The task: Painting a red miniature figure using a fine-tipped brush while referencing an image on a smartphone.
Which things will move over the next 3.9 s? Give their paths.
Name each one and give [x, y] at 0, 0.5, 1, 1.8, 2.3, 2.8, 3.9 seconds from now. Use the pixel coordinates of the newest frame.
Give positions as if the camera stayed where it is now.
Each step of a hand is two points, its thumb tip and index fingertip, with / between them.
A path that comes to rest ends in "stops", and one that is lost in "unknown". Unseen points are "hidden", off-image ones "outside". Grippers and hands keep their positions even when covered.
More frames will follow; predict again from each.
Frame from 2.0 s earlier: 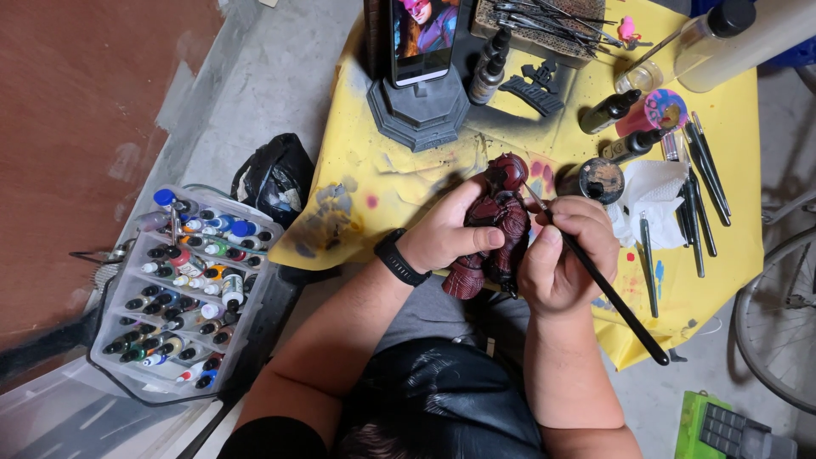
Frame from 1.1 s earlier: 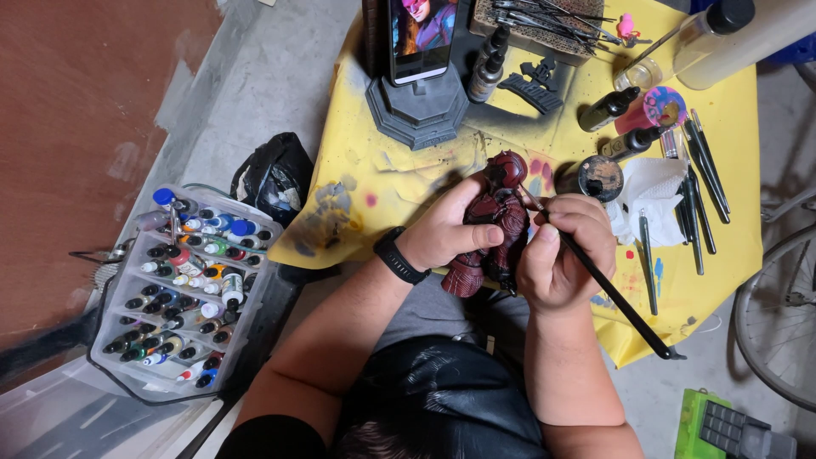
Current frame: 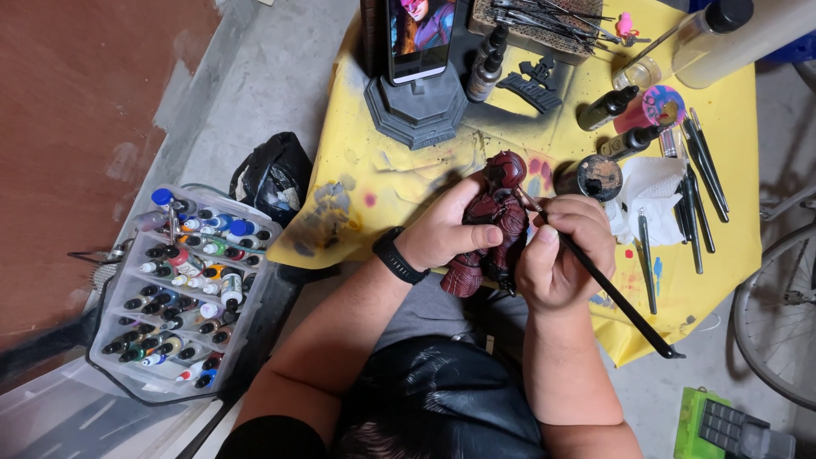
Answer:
dark red miniature figure: [500, 219] [499, 219] [499, 217] [444, 206] [414, 194] [414, 194] [437, 198]
long black fine-tipped paintbrush: [597, 273] [597, 273] [611, 264] [569, 169] [470, 59] [469, 61] [509, 270]
left hand: [518, 238]/[501, 212] [517, 237]/[504, 207] [513, 230]/[509, 200] [446, 214]/[458, 154] [406, 193]/[423, 141] [406, 197]/[426, 144] [425, 198]/[436, 146]
right hand: [548, 225]/[555, 221] [547, 225]/[555, 222] [568, 224]/[569, 219] [552, 121]/[549, 116] [455, 47]/[458, 18] [454, 51]/[455, 20] [437, 280]/[482, 249]

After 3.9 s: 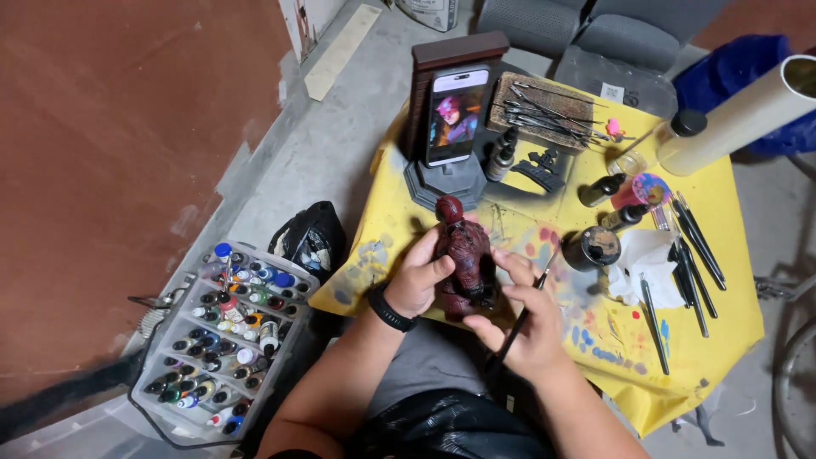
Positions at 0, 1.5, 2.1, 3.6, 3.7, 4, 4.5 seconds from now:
dark red miniature figure: [464, 252] [519, 284] [518, 282] [522, 271] stops
long black fine-tipped paintbrush: [524, 312] [685, 293] [700, 306] [621, 306] stops
left hand: [455, 252]/[463, 212] [524, 299]/[517, 274] [521, 294]/[514, 273] [530, 277]/[527, 256] [528, 277]/[525, 260] stops
right hand: [463, 321]/[501, 293] [643, 268]/[641, 274] [666, 282]/[662, 279] [579, 267]/[576, 264] [575, 266]/[572, 262] stops

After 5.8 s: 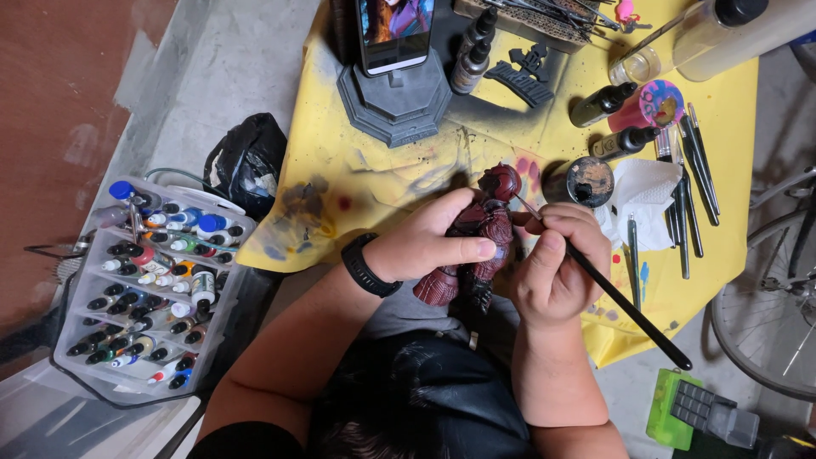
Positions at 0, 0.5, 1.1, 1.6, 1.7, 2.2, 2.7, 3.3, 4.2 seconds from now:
left hand: [490, 245]/[497, 213] [504, 240]/[487, 191] [503, 240]/[485, 186] [503, 240]/[485, 185] [501, 238]/[487, 187] [504, 239]/[488, 185] [504, 239]/[488, 186] [503, 239]/[487, 185] [498, 240]/[500, 202]

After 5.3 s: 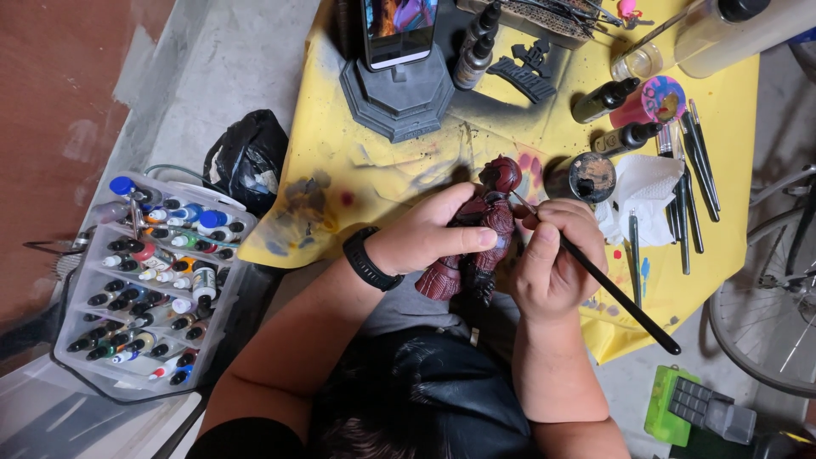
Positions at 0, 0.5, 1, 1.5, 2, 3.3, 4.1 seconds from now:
dark red miniature figure: [485, 221] [485, 220] [480, 223] [480, 225] [502, 222] [494, 219] [493, 217]
long black fine-tipped paintbrush: [595, 273] [594, 271] [624, 280] [558, 306] [531, 322] [682, 229] [658, 274]
left hand: [511, 235]/[495, 178] [512, 233]/[493, 176] [481, 238]/[483, 189] [461, 232]/[476, 159] [458, 231]/[494, 173] [497, 233]/[499, 173] [490, 232]/[492, 168]
right hand: [550, 221]/[547, 216] [547, 218]/[545, 215] [584, 243]/[572, 228] [545, 279]/[537, 252] [472, 302]/[528, 293] [641, 198]/[629, 204] [614, 236]/[615, 230]

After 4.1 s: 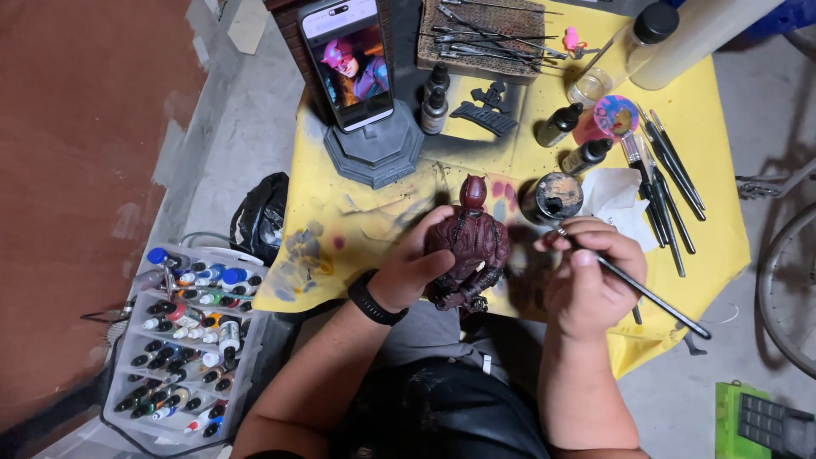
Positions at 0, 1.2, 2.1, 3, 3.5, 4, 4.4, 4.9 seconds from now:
long black fine-tipped paintbrush: [629, 280] [555, 278] stops
right hand: [580, 249]/[583, 243] [505, 230]/[512, 232] stops

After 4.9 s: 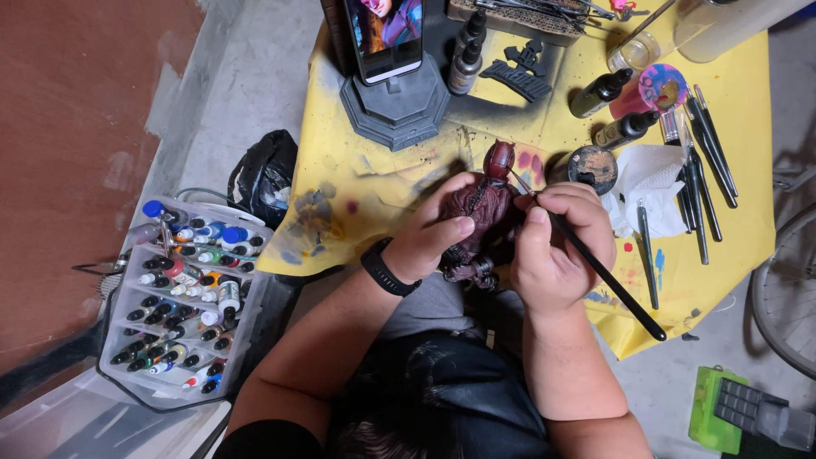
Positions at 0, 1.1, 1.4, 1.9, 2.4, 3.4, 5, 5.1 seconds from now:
dark red miniature figure: [487, 215] [488, 216] [489, 216] [491, 210] [491, 210] [491, 210] [467, 210] [467, 208]
long black fine-tipped paintbrush: [588, 255] [585, 258] [585, 258] [599, 235] [591, 232] [587, 235] hidden hidden
left hand: [473, 225]/[479, 176] [477, 224]/[482, 176] [474, 224]/[478, 176] [481, 206]/[488, 168] [477, 204]/[484, 171] [484, 207]/[484, 168] [434, 195]/[460, 169] [437, 191]/[459, 162]
right hand: [539, 201]/[545, 201] [534, 204]/[538, 206] [534, 204]/[537, 208] [548, 193]/[552, 194] [539, 186]/[542, 188] [538, 188]/[541, 187] [628, 406]/[617, 375] [660, 320]/[659, 299]

